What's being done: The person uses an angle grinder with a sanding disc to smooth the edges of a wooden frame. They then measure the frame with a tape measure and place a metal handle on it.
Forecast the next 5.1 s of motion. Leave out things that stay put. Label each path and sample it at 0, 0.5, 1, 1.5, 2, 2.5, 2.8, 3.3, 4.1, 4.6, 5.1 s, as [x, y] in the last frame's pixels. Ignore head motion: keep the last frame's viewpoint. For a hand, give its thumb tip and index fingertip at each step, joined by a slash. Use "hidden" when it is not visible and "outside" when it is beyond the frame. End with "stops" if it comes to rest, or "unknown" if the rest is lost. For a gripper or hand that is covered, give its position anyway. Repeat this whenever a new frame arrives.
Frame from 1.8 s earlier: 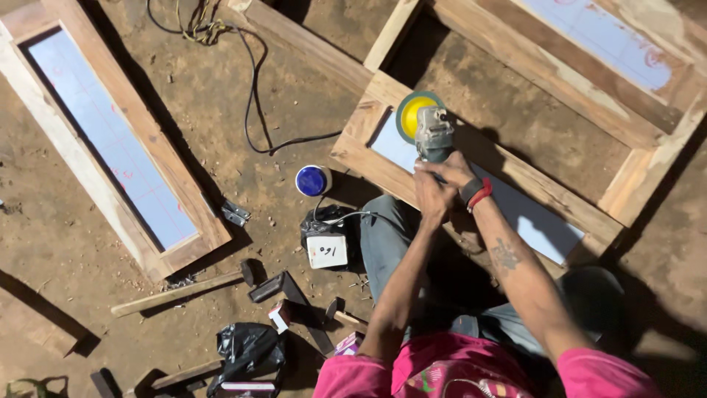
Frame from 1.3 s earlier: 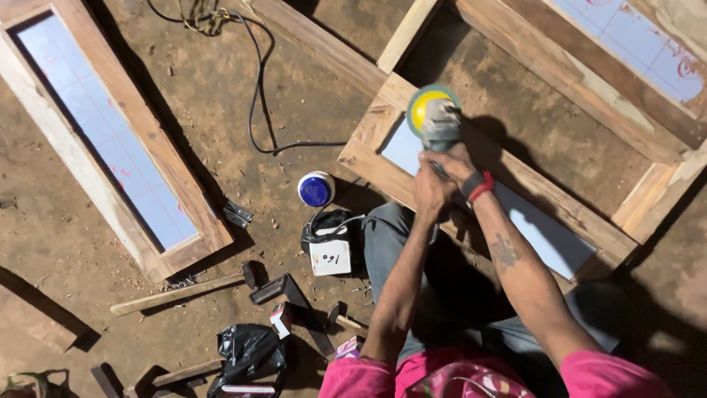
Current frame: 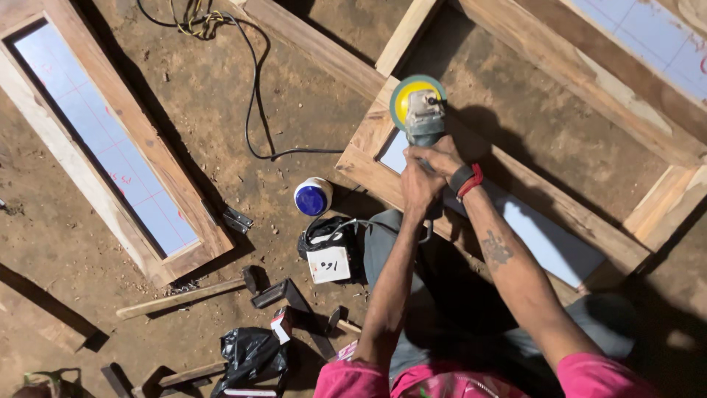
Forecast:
angle grinder with yellow sanding disc: [424, 118] [433, 133] [426, 127] [450, 149] [475, 170] [511, 195] [542, 214] [454, 148] [425, 125] [451, 148] [484, 179]
left hand: [445, 164]/[412, 151] [448, 179]/[414, 164] [443, 177]/[409, 162] [459, 199]/[426, 175] [482, 223]/[455, 199] [507, 250]/[485, 218] [521, 266]/[508, 228] [466, 198]/[433, 177] [447, 175]/[409, 161] [466, 199]/[434, 178] [489, 232]/[462, 203]
right hand: [405, 147]/[411, 148] [412, 162]/[419, 164] [406, 154]/[415, 159] [428, 177]/[434, 177] [452, 195]/[457, 195] [486, 215]/[487, 216] [511, 226]/[512, 225] [432, 173]/[438, 174] [407, 156]/[417, 161] [431, 177]/[440, 180] [461, 203]/[465, 201]

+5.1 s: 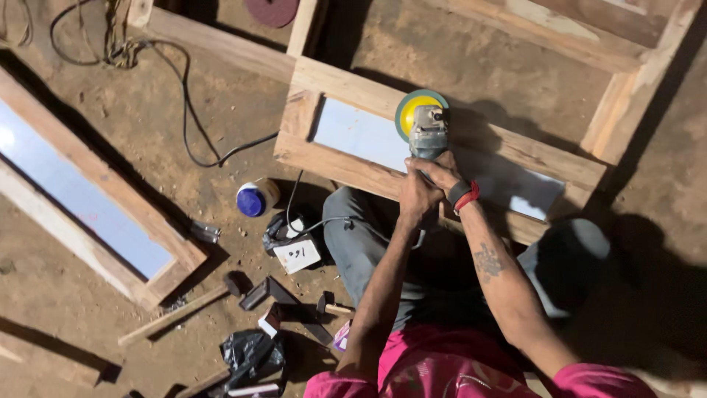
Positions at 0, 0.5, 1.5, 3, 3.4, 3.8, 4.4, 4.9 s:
angle grinder with yellow sanding disc: [428, 133] [463, 149] [560, 177] [512, 153] [575, 172] [509, 148] [447, 128] [529, 158]
left hand: [446, 183]/[415, 162] [471, 202]/[444, 175] [538, 226]/[530, 188] [500, 201]/[488, 176] [542, 220]/[529, 190] [495, 199]/[480, 172] [449, 182]/[432, 162] [508, 213]/[495, 170]
right hand: [409, 161]/[414, 159] [440, 174]/[444, 176] [529, 181]/[526, 183] [486, 159]/[474, 160] [548, 176]/[556, 169] [484, 159]/[476, 160] [426, 141]/[418, 139] [495, 164]/[487, 161]

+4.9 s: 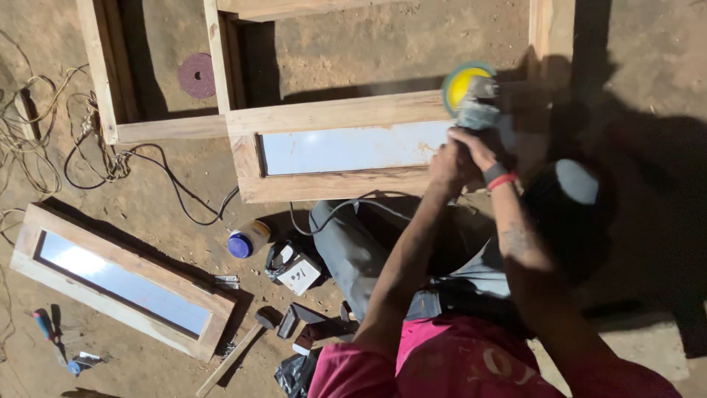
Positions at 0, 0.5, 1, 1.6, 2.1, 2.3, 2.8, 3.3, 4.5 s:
angle grinder with yellow sanding disc: [476, 104] [340, 111] [494, 98] [517, 108] [521, 105] [518, 101] [515, 141] [513, 183] [513, 200]
left hand: [481, 165]/[451, 130] [374, 155]/[343, 141] [495, 153]/[474, 126] [510, 159]/[493, 134] [515, 163]/[498, 138] [516, 159]/[495, 131] [502, 196]/[492, 164] [496, 220]/[491, 197] [476, 244]/[477, 220]
right hand: [443, 124]/[440, 124] [319, 140]/[329, 143] [457, 113]/[459, 113] [477, 119]/[477, 116] [484, 115]/[479, 117] [481, 117]/[485, 121] [481, 143]/[468, 142] [475, 187]/[472, 177] [481, 204]/[480, 202]

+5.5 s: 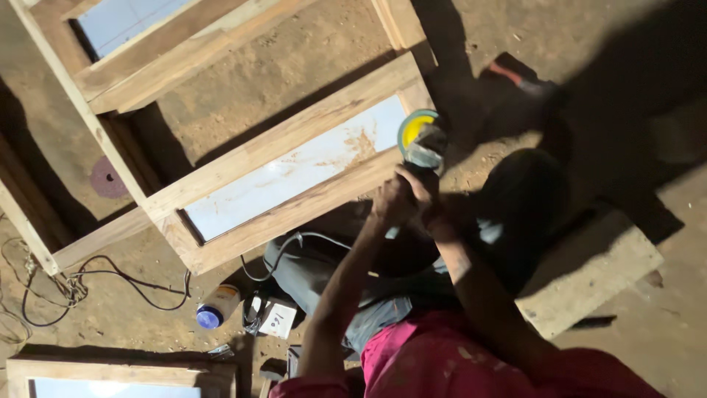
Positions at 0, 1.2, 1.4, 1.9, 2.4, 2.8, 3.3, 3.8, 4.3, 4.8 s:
angle grinder with yellow sanding disc: [424, 147] [291, 132] [371, 100] [284, 133] [215, 176] [315, 125] [192, 185] [203, 188] stops
left hand: [423, 190]/[406, 165] [333, 169]/[303, 157] [393, 155]/[365, 133] [322, 167]/[293, 162] [270, 196]/[243, 196] [340, 168]/[313, 155] [243, 199]/[211, 204] [252, 204]/[231, 207] [248, 198]/[232, 203] [246, 202]/[231, 206]
right hand: [399, 162]/[391, 150] [274, 161]/[280, 161] [348, 127]/[346, 130] [272, 166]/[284, 163] [207, 207]/[217, 203] [294, 156]/[293, 158] [192, 218]/[208, 210] [211, 221]/[222, 217] stops

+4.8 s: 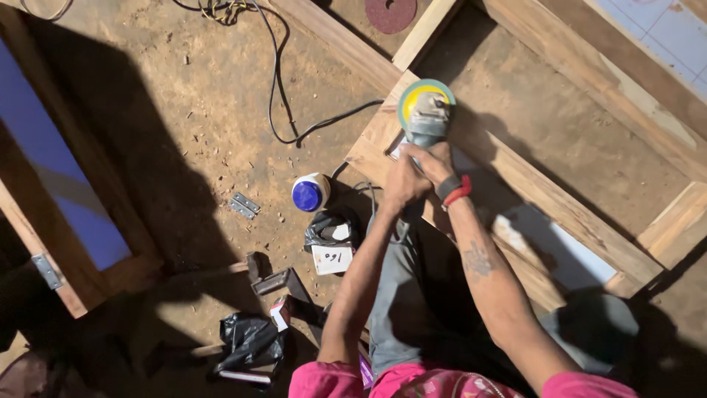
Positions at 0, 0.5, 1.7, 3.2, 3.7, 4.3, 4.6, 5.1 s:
angle grinder with yellow sanding disc: [429, 119] [405, 123] [387, 142] [383, 156] [421, 107] [445, 133] [468, 148] [499, 172]
left hand: [433, 170]/[413, 151] [427, 173]/[402, 163] [419, 183]/[399, 182] [422, 191]/[407, 196] [441, 157]/[415, 147] [450, 186]/[427, 167] [467, 201]/[447, 180] [486, 226]/[473, 198]
right hand: [405, 143]/[411, 152] [391, 154]/[399, 161] [384, 174]/[397, 176] [383, 191]/[391, 181] [404, 141]/[409, 143] [421, 158]/[430, 170] [443, 168]/[448, 178] [471, 189]/[475, 191]

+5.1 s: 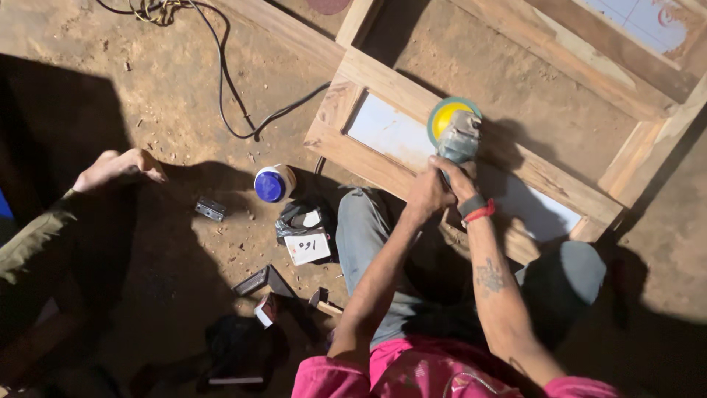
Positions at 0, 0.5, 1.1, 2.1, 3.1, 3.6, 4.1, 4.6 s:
angle grinder with yellow sanding disc: [458, 137] [372, 91] [453, 142] [563, 212] [541, 193] [382, 223] [386, 219] [387, 205]
wooden shutter frame with pale blue panel: [462, 166] [462, 166] [462, 166] [462, 166] [458, 161] [499, 137] [520, 84] [520, 84]
left hand: [453, 193]/[437, 167] [392, 145]/[370, 130] [451, 199]/[433, 173] [527, 258]/[528, 211] [516, 245]/[505, 202] [405, 286]/[381, 243] [408, 277]/[381, 236] [408, 256]/[382, 224]
right hand: [434, 158]/[439, 160] [351, 118]/[357, 123] [429, 164]/[433, 171] [544, 206]/[544, 207] [539, 237]/[532, 223] [591, 215]/[578, 201] [612, 201]/[618, 190] [529, 148]/[559, 124]

